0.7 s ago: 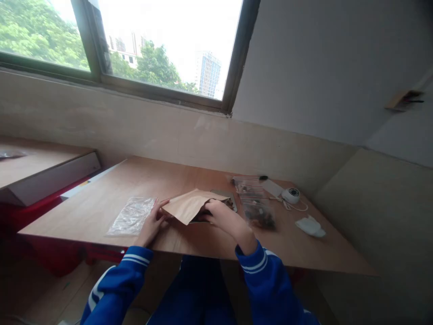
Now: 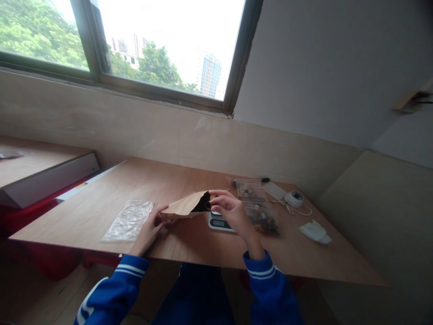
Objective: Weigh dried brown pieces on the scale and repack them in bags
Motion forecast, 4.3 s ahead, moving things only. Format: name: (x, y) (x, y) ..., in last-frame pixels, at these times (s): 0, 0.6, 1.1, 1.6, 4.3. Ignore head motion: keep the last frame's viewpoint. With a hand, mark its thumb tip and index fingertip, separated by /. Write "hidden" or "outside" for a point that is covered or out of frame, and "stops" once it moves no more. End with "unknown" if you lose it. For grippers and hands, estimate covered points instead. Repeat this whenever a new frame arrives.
brown paper pouch with red label: (187, 206) (184, 195) (185, 196) (186, 198) (187, 207)
bunch of dried brown pieces: (209, 201) (218, 204) (219, 206) (224, 203) (224, 203)
right hand: (211, 206)/(209, 205) (219, 204)/(218, 205) (219, 206)/(218, 206) unknown

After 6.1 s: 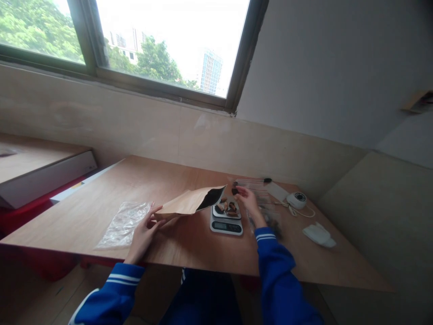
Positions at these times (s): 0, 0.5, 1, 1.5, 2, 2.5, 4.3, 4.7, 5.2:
brown paper pouch with red label: (191, 202) (192, 203) (193, 204) (193, 205) (193, 205) (189, 205) (182, 204) (181, 202) (169, 188)
left hand: (165, 219)/(163, 208) (165, 219)/(163, 208) (165, 219)/(163, 208) (166, 219)/(164, 208) (165, 220)/(164, 209) (166, 221)/(163, 209) (157, 217)/(155, 204) (158, 217)/(155, 205) (157, 214)/(151, 209)
right hand: (235, 193)/(236, 187) (231, 194)/(231, 190) (232, 196)/(229, 191) (235, 199)/(228, 194) (238, 199)/(231, 198) (219, 205)/(201, 208) (200, 212)/(186, 215) (201, 208)/(193, 210) (223, 189)/(222, 185)

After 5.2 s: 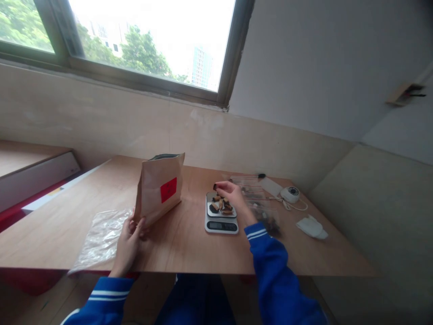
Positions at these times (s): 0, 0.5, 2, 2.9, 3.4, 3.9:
brown paper pouch with red label: (160, 190) (163, 189) (165, 188) (165, 189) (160, 188) (173, 198)
right hand: (217, 188)/(216, 184) (209, 195)/(207, 193) (216, 201)/(218, 199) (235, 194)/(234, 196) (248, 216)/(243, 213) (254, 225)/(247, 222)

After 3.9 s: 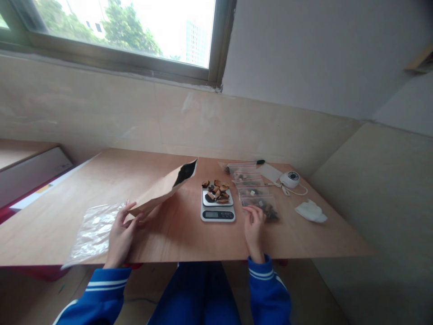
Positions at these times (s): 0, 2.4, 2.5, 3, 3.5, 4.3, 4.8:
brown paper pouch with red label: (164, 190) (167, 207) (167, 205) (168, 201) (154, 182) (158, 185) (157, 176)
left hand: (143, 214)/(138, 204) (142, 220)/(134, 206) (141, 219)/(133, 206) (144, 218)/(135, 205) (136, 213)/(128, 208) (149, 214)/(143, 213) (154, 205)/(148, 200)

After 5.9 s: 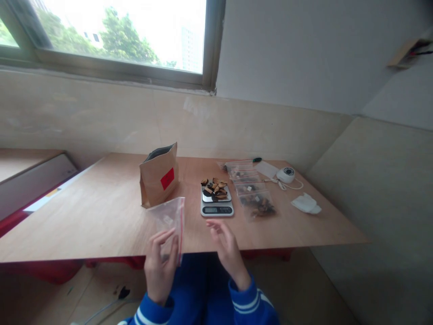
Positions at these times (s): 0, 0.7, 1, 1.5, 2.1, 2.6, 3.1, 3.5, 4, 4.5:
clear plastic zip bag: (164, 226) (199, 226) (195, 206) (183, 196) (180, 200) (179, 200) (180, 200) stops
bunch of dried brown pieces: (216, 190) (216, 190) (216, 190) (216, 190) (213, 192) (216, 193) (200, 187) (182, 197) (180, 209) (181, 210)
left hand: (176, 241)/(173, 232) (198, 231)/(198, 217) (176, 205)/(177, 201) (183, 202)/(181, 203) (173, 202)/(170, 198) (173, 203)/(172, 190) (174, 202)/(173, 190) stops
right hand: (215, 230)/(209, 223) (206, 224)/(204, 222) (217, 209)/(215, 209) (218, 199)/(220, 190) (212, 199)/(219, 190) (221, 199)/(217, 193) (199, 190)/(201, 184) (183, 201)/(183, 189) (200, 185)/(197, 185) (209, 195)/(208, 190)

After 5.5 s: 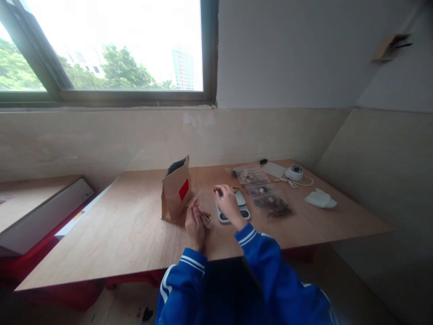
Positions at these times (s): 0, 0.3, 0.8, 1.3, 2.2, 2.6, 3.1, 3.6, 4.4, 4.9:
right hand: (217, 193)/(213, 188) (217, 194)/(216, 189) (226, 195)/(220, 196) (208, 194)/(206, 191) (216, 189)/(218, 189) (218, 192)/(217, 188) (211, 190)/(210, 184) (223, 190)/(217, 185) (235, 192)/(232, 190) (210, 193)/(207, 189)

